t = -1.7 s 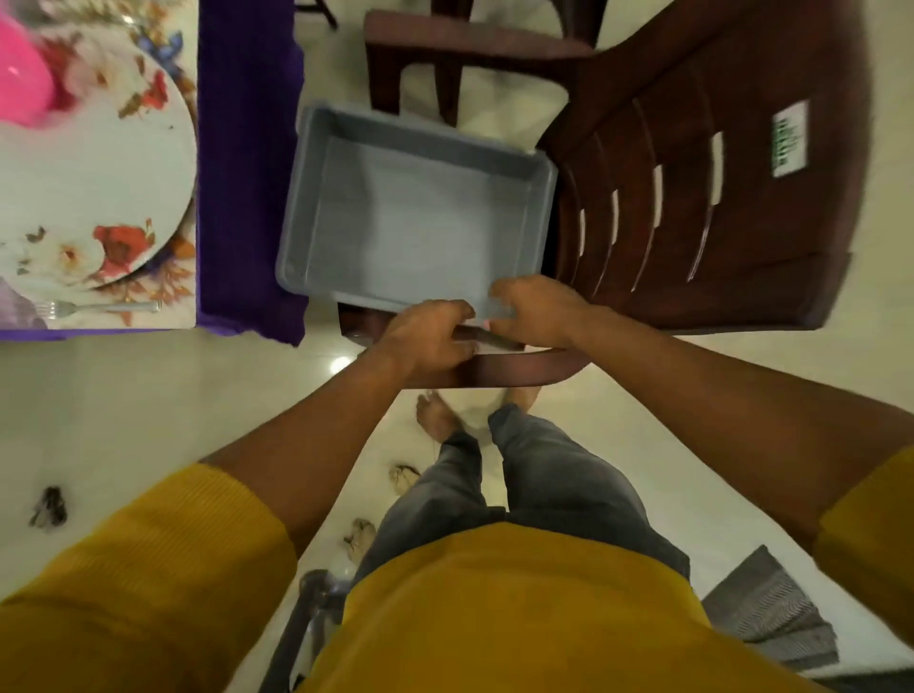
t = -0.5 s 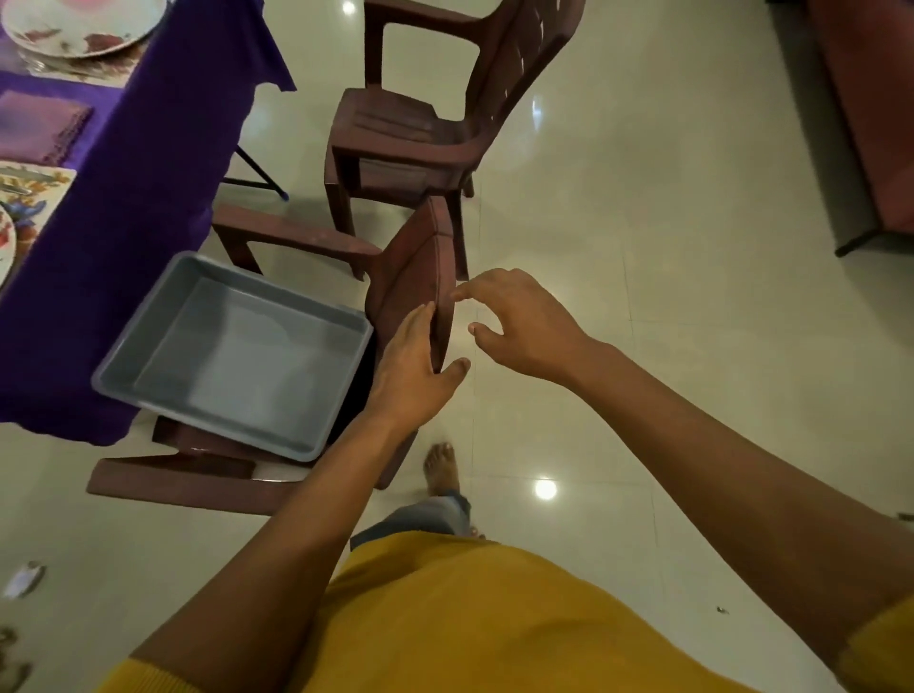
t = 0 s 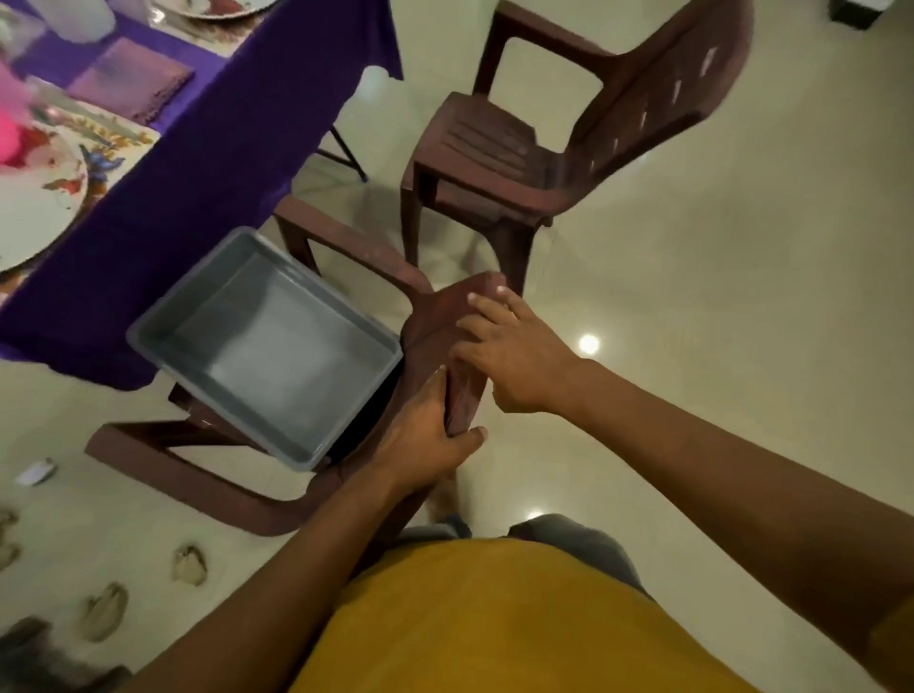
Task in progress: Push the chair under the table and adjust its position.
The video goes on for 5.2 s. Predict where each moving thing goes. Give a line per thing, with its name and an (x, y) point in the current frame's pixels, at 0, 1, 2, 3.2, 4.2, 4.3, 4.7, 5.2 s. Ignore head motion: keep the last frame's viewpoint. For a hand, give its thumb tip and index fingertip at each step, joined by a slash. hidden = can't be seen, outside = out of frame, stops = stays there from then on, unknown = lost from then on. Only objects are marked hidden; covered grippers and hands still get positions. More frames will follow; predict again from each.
brown plastic armchair with grey tray: (350, 407) (369, 395) (357, 384) (342, 352) stops
brown plastic armchair: (543, 157) (543, 157) (543, 157) (543, 157) (550, 182) (549, 184) (540, 196) (538, 186)
left hand: (486, 427)/(457, 364) (426, 468)/(420, 455) (415, 445)/(408, 434) (640, 220)/(643, 213) (654, 123)/(632, 158) (643, 130)/(619, 160) (630, 137)/(611, 163) (623, 138)/(609, 161)
right hand: (492, 383)/(454, 348) (488, 343)/(476, 353) (469, 328)/(454, 338) (651, 170)/(649, 167) (683, 73)/(678, 69) (679, 68)/(672, 66) (657, 61)/(643, 53) (658, 54)/(652, 47)

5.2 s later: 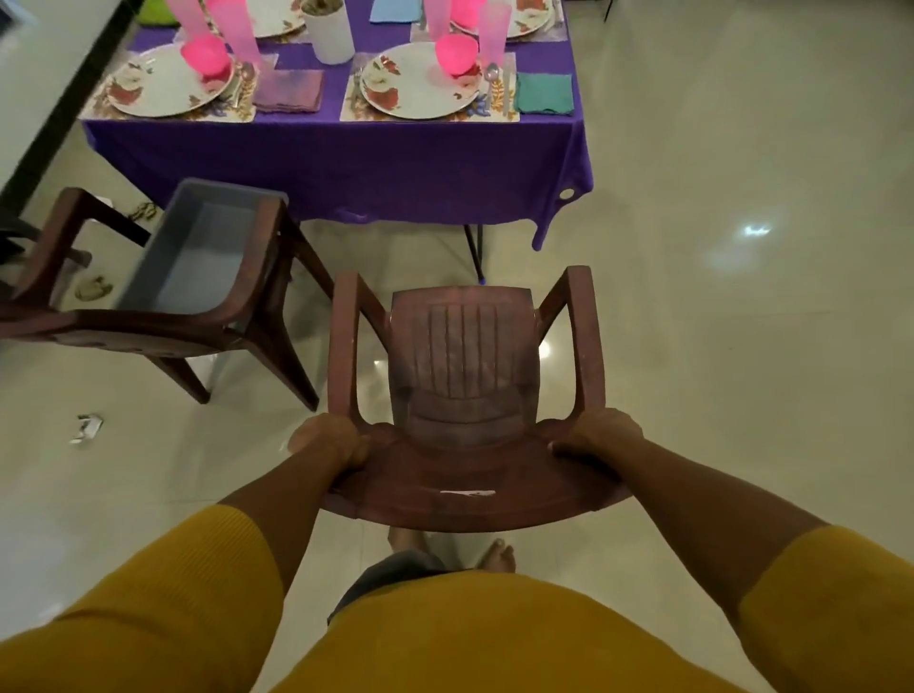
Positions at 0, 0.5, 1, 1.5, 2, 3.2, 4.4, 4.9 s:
brown plastic armchair with grey tray: (179, 307) (179, 307) (179, 307) (179, 307) (179, 307) (179, 307) (125, 313) (123, 294)
brown plastic armchair: (464, 414) (444, 374) (428, 342) (428, 342) (420, 332) (430, 307) (424, 291) (424, 291)
left hand: (365, 434)/(342, 433) (329, 374)/(306, 370) (301, 307)/(283, 307) (312, 302)/(300, 303) (350, 361)/(364, 345) (318, 325)/(327, 287) outside outside
right hand: (550, 443)/(577, 437) (512, 386)/(537, 383) (467, 330)/(493, 329) (468, 317)/(491, 319) (412, 359)/(409, 345) (337, 325)/(343, 299) outside/(7, 325) (31, 309)/(33, 306)

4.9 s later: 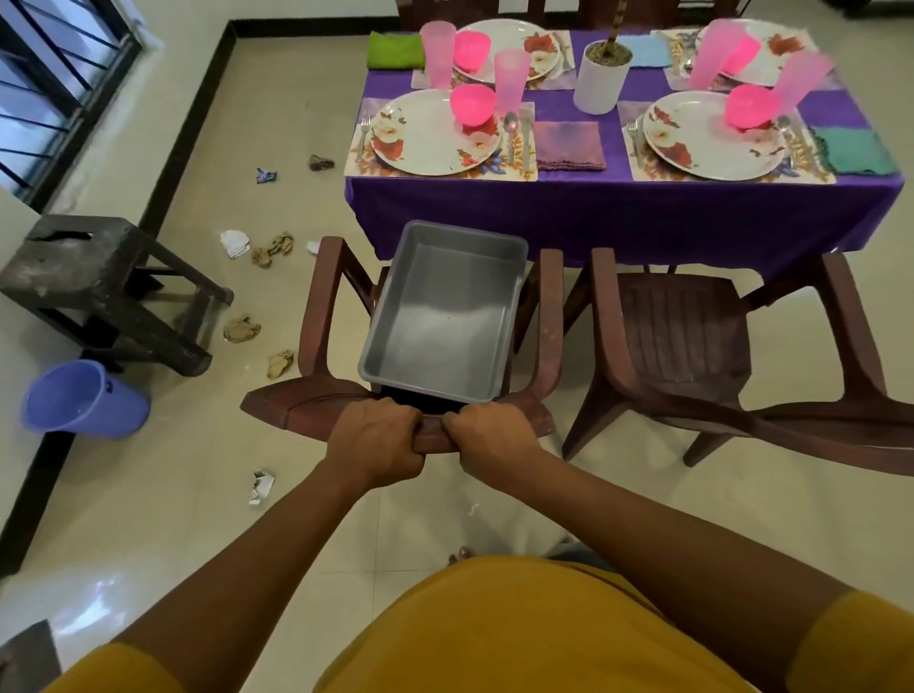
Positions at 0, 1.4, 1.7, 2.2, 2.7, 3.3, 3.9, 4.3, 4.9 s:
brown plastic armchair with grey tray: (428, 379) (511, 386) (511, 386) hidden hidden hidden hidden hidden hidden
left hand: (414, 444)/(402, 446) outside outside outside outside outside outside outside outside
right hand: (463, 434)/(453, 427) outside outside outside outside outside outside outside outside

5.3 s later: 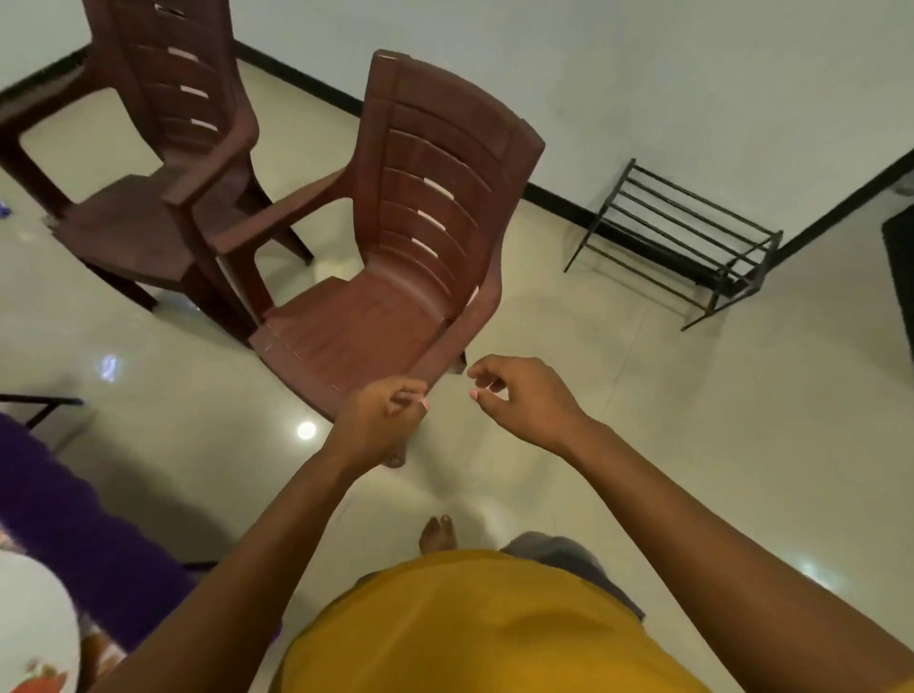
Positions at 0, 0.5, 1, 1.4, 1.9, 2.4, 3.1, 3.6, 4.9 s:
brown plastic armchair: (393, 293) (408, 282) (403, 286) (397, 286) (398, 286) (381, 294) (313, 376) (317, 380) (370, 239)
left hand: (422, 400)/(427, 392) (435, 366)/(413, 347) (463, 355)/(433, 354) (456, 353)/(433, 356) (458, 354)/(435, 351) (436, 371)/(413, 365) (372, 494)/(353, 477) (382, 494)/(354, 478) (377, 169)/(370, 174)
right hand: (471, 391)/(470, 377) (470, 330)/(450, 316) (475, 341)/(458, 328) (478, 340)/(455, 334) (475, 340)/(456, 335) (453, 352)/(440, 345) (391, 457)/(375, 445) (384, 465)/(368, 448) (366, 175)/(354, 178)

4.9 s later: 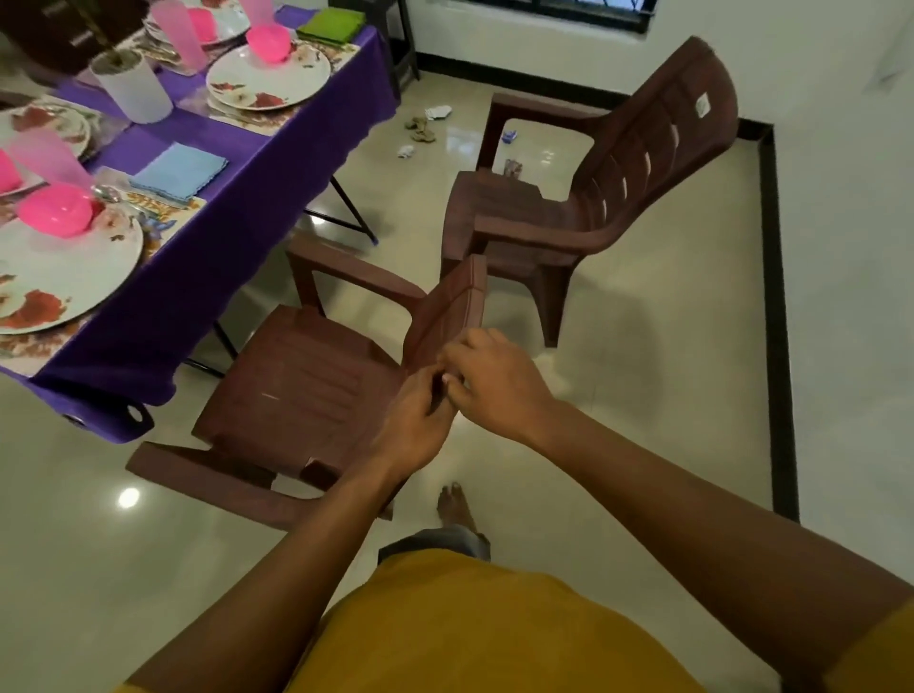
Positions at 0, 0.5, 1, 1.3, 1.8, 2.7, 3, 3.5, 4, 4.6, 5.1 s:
brown plastic armchair: (357, 407) (368, 389) (369, 397) (364, 388) (347, 386) (336, 383) stops
brown plastic armchair with white sticker: (564, 221) (564, 221) (564, 221) (564, 221) (564, 221) (564, 221) (564, 221) (564, 221) (564, 221) (570, 219) (555, 240)
left hand: (457, 385)/(460, 378) (422, 382)/(428, 405) (375, 421)/(349, 484) (378, 416)/(347, 483) (346, 414)/(321, 475) (359, 312)/(362, 325) (433, 253)/(439, 268) (622, 214)/(626, 237) (733, 158)/(730, 163) (699, 133)/(686, 158) (671, 151)/(652, 180)
right hand: (447, 376)/(447, 363) (441, 328)/(450, 323) (444, 311)/(442, 296) (445, 310)/(447, 300) (428, 300)/(434, 291) (408, 272)/(412, 269) (470, 244)/(464, 245) (652, 185)/(647, 187) (753, 129)/(746, 132) (695, 121)/(694, 123) (664, 133)/(647, 133)

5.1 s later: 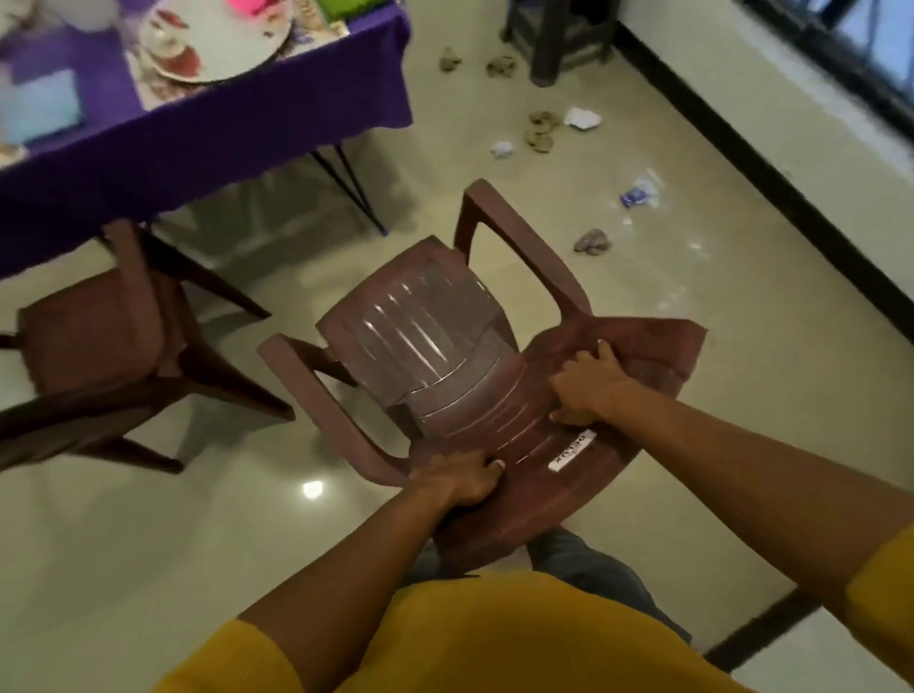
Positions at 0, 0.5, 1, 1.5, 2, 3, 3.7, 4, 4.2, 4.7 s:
brown plastic armchair with white sticker: (464, 386) (461, 381) (445, 367) (386, 322) (353, 301) (334, 281) (338, 282) stops
left hand: (504, 455)/(487, 458) (442, 469)/(421, 483) (412, 456)/(386, 473) (293, 388)/(266, 400) (216, 338)/(201, 350) (290, 308)/(294, 306) (265, 326)/(279, 317) (263, 323)/(276, 311) (266, 316)/(278, 306) (268, 323)/(281, 312)
right hand: (550, 415)/(558, 386) (597, 352)/(612, 328) (578, 339)/(595, 325) (471, 296)/(489, 285) (400, 265)/(418, 250) (286, 308)/(309, 298) (360, 301)/(356, 298) (368, 309)/(357, 301) (367, 292)/(357, 290) (365, 306)/(356, 299)

